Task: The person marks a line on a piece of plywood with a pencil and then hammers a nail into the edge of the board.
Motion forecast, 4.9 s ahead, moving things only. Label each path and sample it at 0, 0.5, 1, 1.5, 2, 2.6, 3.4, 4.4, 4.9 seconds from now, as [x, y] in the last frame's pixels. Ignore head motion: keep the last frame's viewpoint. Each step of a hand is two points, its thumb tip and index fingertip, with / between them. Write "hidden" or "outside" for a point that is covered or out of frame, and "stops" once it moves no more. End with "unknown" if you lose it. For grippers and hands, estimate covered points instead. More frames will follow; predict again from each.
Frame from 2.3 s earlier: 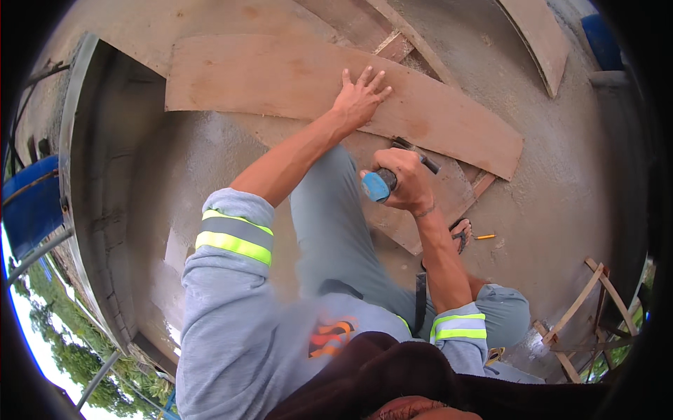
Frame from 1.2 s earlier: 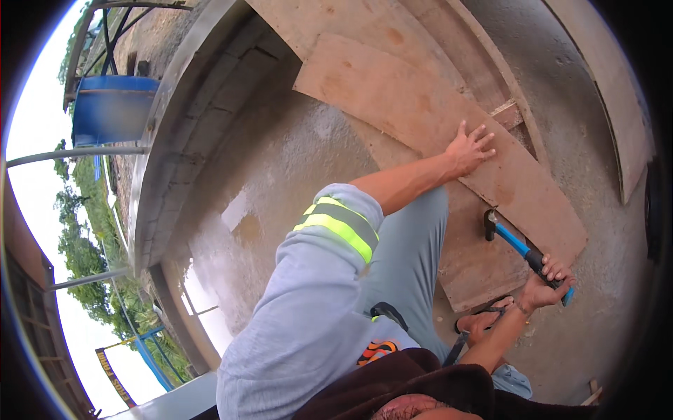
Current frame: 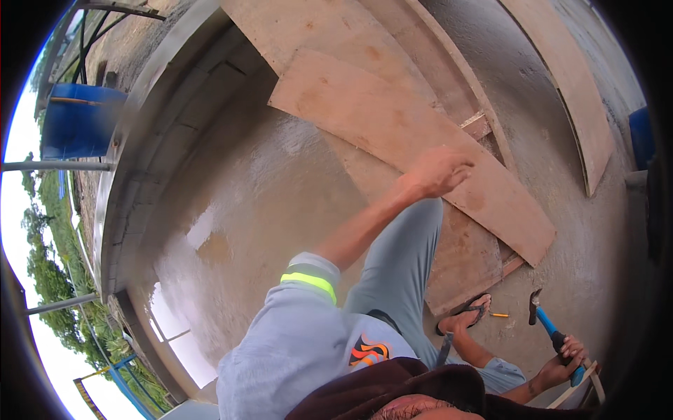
claw hammer with blue and black handle: [553, 333] [515, 337] [491, 331] [523, 312] [546, 362] hidden hidden hidden hidden
short plywood board: [421, 145] [423, 150] [418, 143] [406, 161] [614, 182] hidden hidden hidden hidden
left hand: [468, 175]/[471, 164] [271, 81]/[238, 70] [241, 45]/[237, 50] [184, 49]/[177, 60] unknown
right hand: [583, 352]/[571, 359] [512, 332]/[515, 334] [474, 317]/[479, 318] [519, 305]/[520, 302] outside/[467, 414] unknown

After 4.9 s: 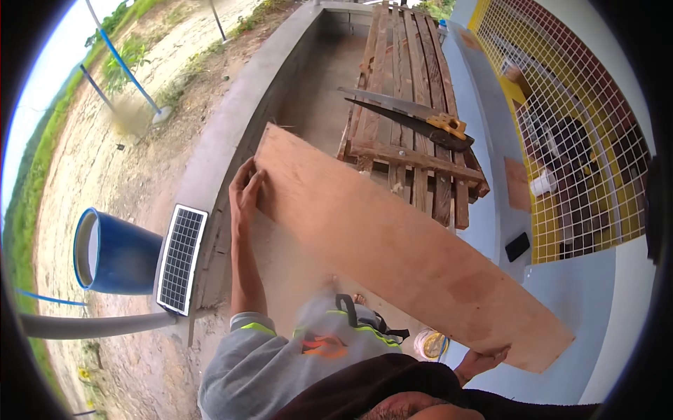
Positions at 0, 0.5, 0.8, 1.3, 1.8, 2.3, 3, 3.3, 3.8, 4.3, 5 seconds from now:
short plywood board: [400, 252] [416, 245] [424, 243] [425, 246] [427, 240] [422, 243] [431, 303] [431, 339] [426, 415] outside outside
left hand: [262, 171]/[255, 159] [346, 151]/[347, 136] [351, 150]/[360, 134] [350, 151]/[370, 132] [348, 141]/[354, 97] [343, 106]/[365, 108] [421, 157]/[436, 170] [462, 228]/[470, 233] [517, 360]/[518, 356] [447, 300]/[445, 291] outside
right hand: [499, 344]/[507, 338] [454, 374]/[450, 368] [442, 386]/[438, 380] [435, 389]/[432, 383] [430, 391]/[429, 383] [420, 400]/[421, 392] outside outside outside outside outside

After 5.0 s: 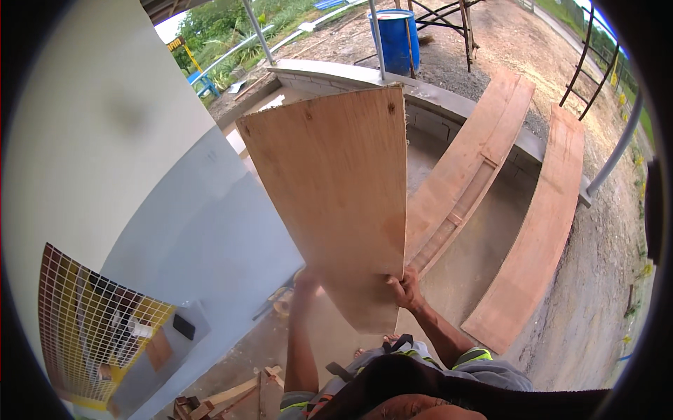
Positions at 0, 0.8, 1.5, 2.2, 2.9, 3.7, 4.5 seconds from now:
short plywood board: [345, 220] [325, 235] [319, 242] [285, 235] [315, 260] [233, 392] [238, 415]
left hand: [318, 274]/[323, 267] [306, 293]/[309, 304] [299, 293]/[304, 305] [287, 285]/[297, 283] [306, 297]/[321, 274] [237, 415]/[234, 408] outside
right hand: [385, 281]/[380, 273] [370, 281]/[365, 278] [384, 293]/[381, 287] [392, 314]/[391, 309] [431, 295]/[419, 293] [446, 314]/[449, 317] [279, 370]/[281, 368]

